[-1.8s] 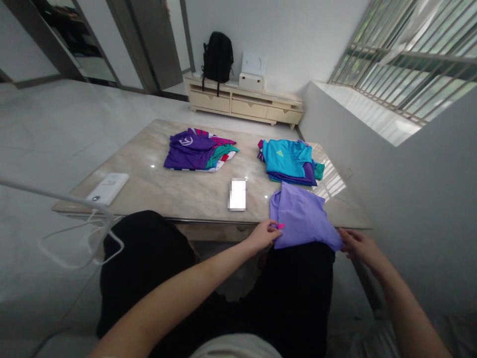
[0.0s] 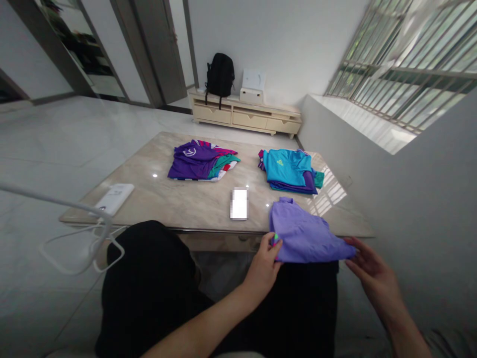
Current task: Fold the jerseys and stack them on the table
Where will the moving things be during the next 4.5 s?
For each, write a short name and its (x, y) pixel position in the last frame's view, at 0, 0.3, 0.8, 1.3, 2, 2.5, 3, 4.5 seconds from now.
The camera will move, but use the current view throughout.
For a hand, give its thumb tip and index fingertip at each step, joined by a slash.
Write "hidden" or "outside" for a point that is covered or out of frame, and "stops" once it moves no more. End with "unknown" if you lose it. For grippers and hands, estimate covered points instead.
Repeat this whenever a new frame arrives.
lavender jersey: (306, 234) (305, 235) (302, 237) (303, 240) (301, 240) (308, 245) (319, 283) (288, 167)
left hand: (278, 262)/(287, 242) (278, 259)/(285, 258) (283, 257)/(285, 256) (281, 263)/(282, 262) (279, 266)/(277, 267) (276, 265)/(285, 259) (252, 239)/(264, 236) (207, 183)/(207, 176)
right hand: (346, 258)/(349, 239) (350, 258)/(350, 244) (338, 269)/(336, 249) (342, 261)/(340, 250) (335, 277)/(332, 260) (371, 271)/(360, 258) (370, 244)/(361, 242) (278, 192)/(276, 189)

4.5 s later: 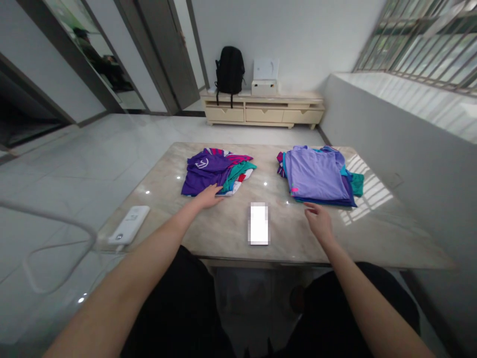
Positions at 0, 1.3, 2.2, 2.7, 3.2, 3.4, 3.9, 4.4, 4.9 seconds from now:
dark purple jersey with pink stripes: (207, 171) (211, 169) (211, 170) (212, 172) (212, 176) (213, 177) (226, 249) outside outside
left hand: (222, 199)/(222, 189) (213, 185)/(214, 179) (213, 182)/(212, 183) (210, 179)/(209, 179) (210, 178)/(208, 179) (214, 179)/(212, 181) (245, 239)/(243, 236) unknown
right hand: (307, 208)/(303, 203) (274, 226)/(266, 222) (270, 229)/(263, 224) (272, 228)/(265, 220) (270, 228)/(264, 223) (270, 227)/(264, 221) (256, 268)/(250, 237) outside outside

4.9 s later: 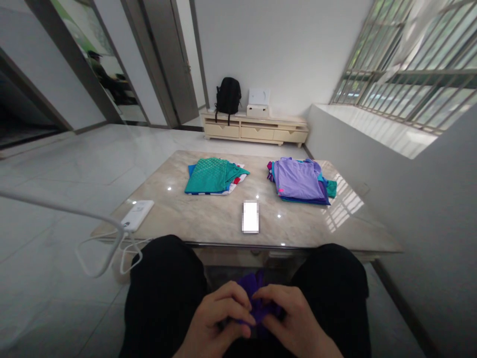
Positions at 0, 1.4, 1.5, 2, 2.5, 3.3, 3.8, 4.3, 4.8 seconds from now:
dark purple jersey with pink stripes: (256, 301) (305, 278) (305, 277) (285, 276) (287, 273) outside (339, 195) (313, 257) (329, 219)
left hand: (253, 335)/(259, 330) (233, 281)/(237, 280) (226, 280)/(230, 275) (191, 264)/(197, 263) (166, 279)/(177, 275) outside (250, 202)/(258, 205) (224, 260)/(236, 265) (290, 158)/(297, 156)
right hand: (260, 320)/(251, 309) (395, 265)/(397, 249) (394, 264)/(395, 248) (387, 261)/(376, 252) (408, 269)/(402, 257) unknown

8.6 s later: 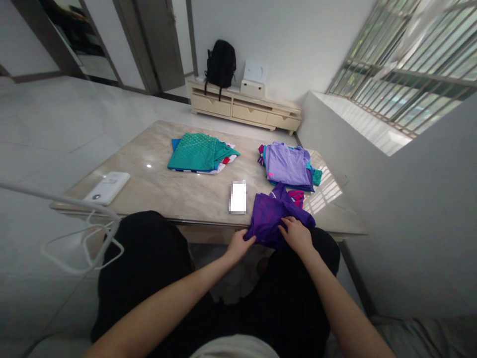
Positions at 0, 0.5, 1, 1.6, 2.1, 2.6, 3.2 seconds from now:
dark purple jersey with pink stripes: (274, 217) (273, 228) (264, 236) (257, 232) (262, 231) (317, 95) (291, 167)
left hand: (256, 236)/(254, 237) (254, 244)/(255, 244) (244, 238)/(251, 237) (234, 218)/(237, 218) (243, 188)/(243, 188) (309, 67)/(309, 68) (265, 177)/(267, 178)
right hand: (280, 225)/(281, 219) (262, 208)/(252, 206) (273, 223)/(265, 217) (281, 222)/(277, 217) (291, 221)/(291, 223) (351, 93)/(349, 92) (298, 189)/(294, 187)

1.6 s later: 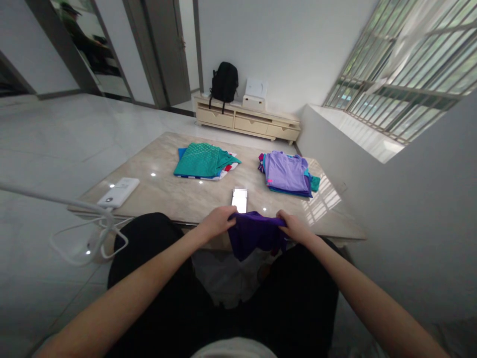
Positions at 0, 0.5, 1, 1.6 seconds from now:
dark purple jersey with pink stripes: (256, 234) (261, 230) (308, 110) (289, 173)
left hand: (235, 220)/(237, 220) (243, 191)/(243, 191) (300, 87)/(299, 88) (265, 183)/(266, 184)
right hand: (279, 225)/(276, 221) (288, 222)/(288, 224) (338, 107)/(337, 106) (297, 195)/(292, 193)

